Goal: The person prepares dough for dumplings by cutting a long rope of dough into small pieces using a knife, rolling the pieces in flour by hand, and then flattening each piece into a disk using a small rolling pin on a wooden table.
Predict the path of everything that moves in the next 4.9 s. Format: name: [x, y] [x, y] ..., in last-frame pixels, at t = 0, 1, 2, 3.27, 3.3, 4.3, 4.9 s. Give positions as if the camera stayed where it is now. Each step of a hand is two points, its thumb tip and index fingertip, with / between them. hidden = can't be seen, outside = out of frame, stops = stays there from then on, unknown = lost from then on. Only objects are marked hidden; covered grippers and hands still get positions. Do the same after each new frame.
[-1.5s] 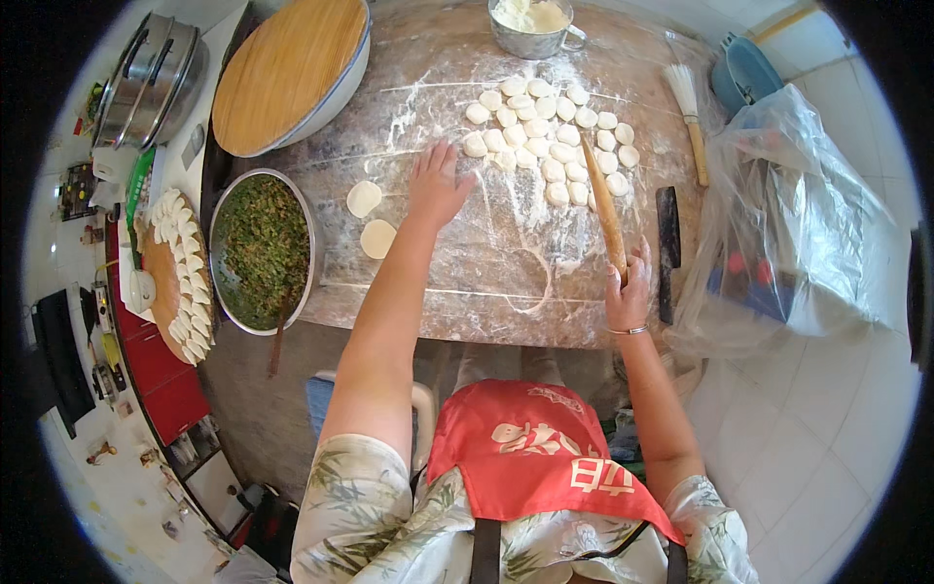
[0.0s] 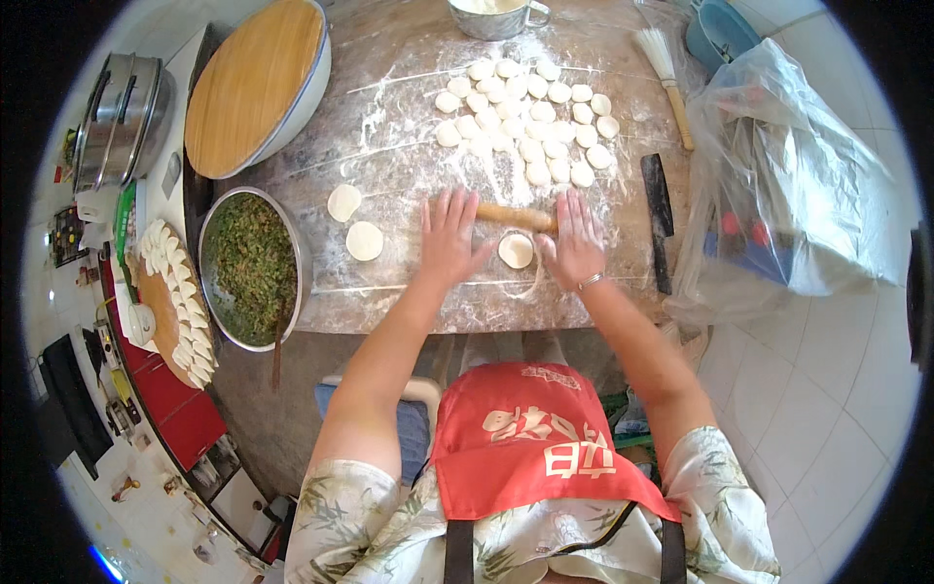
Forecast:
wooden rolling pin: [511, 216] [506, 229] [505, 238] [589, 174] [597, 175] [512, 240] [505, 260]
round white dough piece: [515, 251] [516, 248] [516, 257] [424, 201] [400, 190] [384, 182] [384, 182]
round white dough piece: [447, 134] [447, 134] [447, 134] [447, 134] [447, 134] [520, 250] [520, 245]
left hand: [490, 242]/[473, 194] [480, 251]/[468, 203] [470, 270]/[453, 217] [485, 228]/[459, 191] [485, 210]/[456, 173] [489, 249]/[464, 206] [477, 282]/[465, 235]
right hand: [543, 239]/[564, 196] [546, 225]/[579, 187] [547, 236]/[586, 197] [612, 238]/[623, 225] [614, 240]/[625, 228] [548, 231]/[561, 194] [543, 248]/[570, 208]

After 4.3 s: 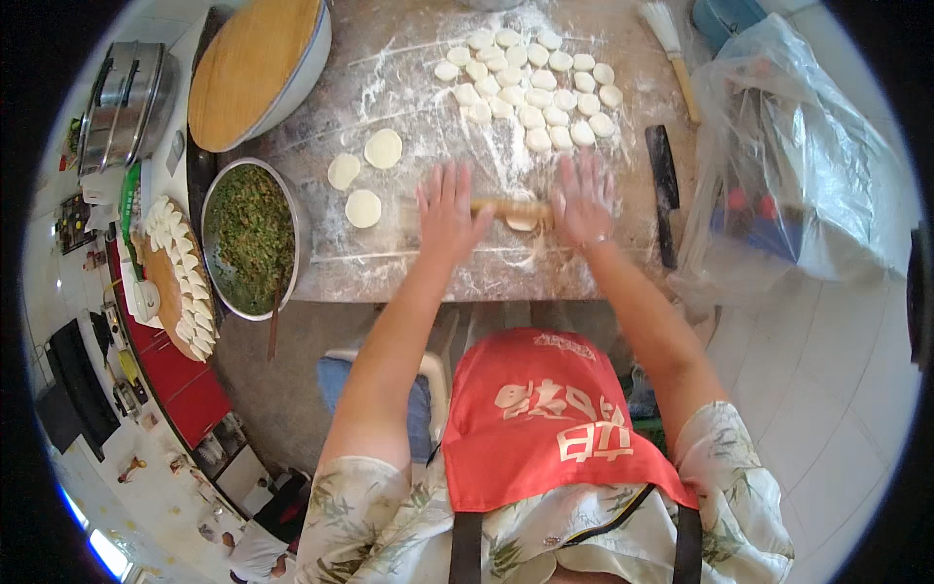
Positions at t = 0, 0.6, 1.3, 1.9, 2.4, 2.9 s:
wooden rolling pin: [514, 209] [506, 229] [521, 186] [505, 237] [516, 204] [522, 182]
left hand: [490, 218]/[465, 174] [478, 251]/[466, 203] [493, 204]/[474, 150] [472, 251]/[461, 205] [485, 235]/[468, 184] [508, 210]/[489, 165]
right hand: [551, 201]/[564, 165] [545, 219]/[573, 178] [563, 198]/[577, 168] [546, 239]/[567, 196] [551, 211]/[587, 170] [560, 195]/[582, 163]

